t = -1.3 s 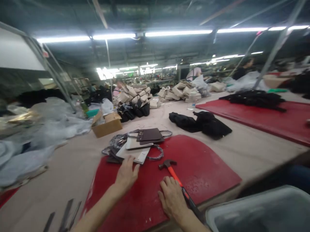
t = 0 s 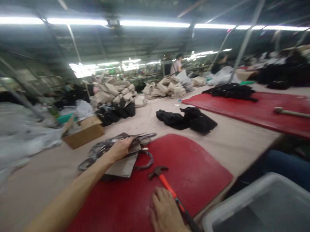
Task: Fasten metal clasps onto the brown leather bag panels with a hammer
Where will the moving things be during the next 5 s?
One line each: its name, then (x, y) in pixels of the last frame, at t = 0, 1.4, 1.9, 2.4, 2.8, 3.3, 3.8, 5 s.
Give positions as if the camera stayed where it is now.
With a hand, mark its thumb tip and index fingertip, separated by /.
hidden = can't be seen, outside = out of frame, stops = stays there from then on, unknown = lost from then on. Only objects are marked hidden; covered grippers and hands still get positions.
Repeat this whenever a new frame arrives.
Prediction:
brown leather bag panel with handle and clasp: (133, 145) (115, 152) (77, 219) outside outside outside outside outside
left hand: (123, 153)/(129, 147) (96, 147)/(94, 150) (31, 214)/(34, 215) (105, 223)/(104, 230) (108, 231)/(111, 224) outside outside outside
right hand: (150, 208)/(151, 196) (153, 205)/(149, 196) (148, 206)/(148, 200) (150, 218)/(149, 210) outside/(129, 226) outside/(126, 228) outside outside

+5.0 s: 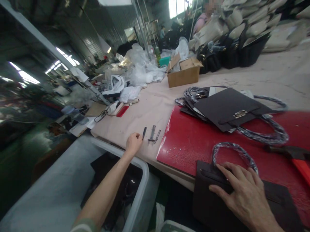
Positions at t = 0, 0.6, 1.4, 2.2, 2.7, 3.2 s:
brown leather bag panel with handle and clasp: (237, 205) (235, 215) (237, 216) (238, 216) (239, 215) (238, 212)
flat metal punch tool: (153, 133) (152, 134) (187, 164) (186, 173) (186, 178) (187, 178)
left hand: (142, 136)/(141, 138) (153, 139)/(150, 139) (199, 172)/(199, 167) (199, 176)/(200, 173) (197, 178)/(199, 173) (197, 178)/(201, 172)

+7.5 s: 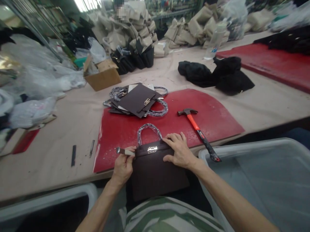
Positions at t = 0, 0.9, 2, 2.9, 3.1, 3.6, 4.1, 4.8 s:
brown leather bag panel with handle and clasp: (158, 170) (156, 167) (159, 164) (159, 165) (159, 164) (160, 162) (160, 161) (164, 167)
flat metal punch tool: (125, 152) (124, 154) (155, 146) (159, 151) (160, 153) (160, 156) (160, 157) (161, 149)
left hand: (131, 154)/(134, 152) (131, 154)/(134, 152) (163, 147)/(163, 144) (167, 151)/(168, 147) (167, 151)/(168, 147) (167, 152)/(168, 150) (166, 153)/(167, 149) (167, 149)/(169, 146)
right hand: (163, 158)/(163, 140) (168, 155)/(166, 141) (167, 155)/(166, 141) (169, 154)/(167, 141) (169, 153)/(167, 141) (169, 153)/(167, 141) (170, 152)/(167, 141) (173, 152)/(170, 142)

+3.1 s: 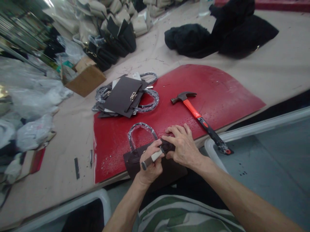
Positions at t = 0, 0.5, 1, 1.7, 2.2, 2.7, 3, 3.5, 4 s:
brown leather bag panel with handle and clasp: (157, 168) (157, 165) (157, 164) (159, 174) (155, 173) (156, 170) (156, 170) (157, 169) (156, 168)
flat metal punch tool: (153, 159) (153, 162) (153, 163) (153, 152) (153, 145) (155, 140) (154, 140) (150, 146) (147, 141)
left hand: (161, 153)/(161, 150) (161, 155)/(162, 152) (162, 155)/(161, 151) (161, 150)/(162, 147) (159, 147)/(161, 144) (159, 143)/(162, 142) (158, 143)/(161, 142) (158, 145)/(159, 142) (155, 142)/(157, 140)
right hand: (168, 152)/(163, 138) (168, 151)/(163, 138) (169, 150)/(162, 139) (171, 151)/(165, 141) (172, 162)/(172, 165) (187, 151)/(188, 154) (209, 132)/(213, 129) (166, 148)/(163, 135) (165, 147)/(162, 133)

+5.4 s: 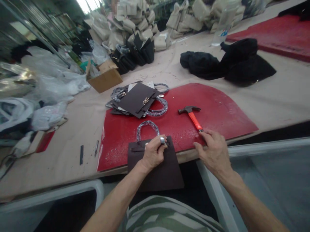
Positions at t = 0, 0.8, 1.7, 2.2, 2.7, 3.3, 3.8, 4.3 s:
brown leather bag panel with handle and clasp: (155, 165) (153, 168) (153, 172) (155, 173) (154, 169) (154, 169) (151, 188) outside
flat metal punch tool: (163, 141) (167, 141) (179, 159) (181, 159) (181, 160) (180, 158) (203, 160) (167, 184)
left hand: (164, 145)/(167, 142) (164, 146)/(168, 143) (157, 134)/(154, 138) (160, 138)/(159, 140) (160, 140)/(160, 141) (161, 141)/(162, 141) (152, 152)/(153, 149) (150, 179)/(151, 173)
right hand: (196, 141)/(198, 134) (160, 143)/(164, 145) (171, 152)/(170, 156) (174, 153)/(172, 156) (176, 157)/(172, 155) (175, 155)/(172, 154) (197, 146)/(191, 155) (155, 202)/(153, 192)

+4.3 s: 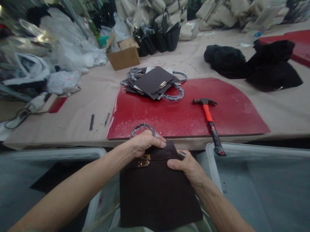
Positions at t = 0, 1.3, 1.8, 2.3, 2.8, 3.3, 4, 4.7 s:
brown leather bag panel with handle and clasp: (156, 187) (152, 195) (151, 194) (153, 199) (151, 203) (150, 201) (147, 194) (165, 148)
flat metal punch tool: (182, 153) (175, 164) (175, 163) (179, 163) (184, 166) (175, 160) (172, 166) (189, 122)
left hand: (166, 147)/(165, 144) (160, 154)/(158, 151) (160, 153)/(159, 151) (161, 155)/(160, 153) (162, 155)/(162, 154) (160, 155)/(159, 153) (162, 151)/(162, 151) (179, 120)/(177, 118)
right hand: (170, 163)/(165, 159) (163, 172)/(158, 165) (163, 170)/(158, 163) (168, 159)/(165, 162) (259, 144)/(228, 172) (219, 139)/(201, 158) (223, 177)/(198, 193) (210, 111)/(196, 126)

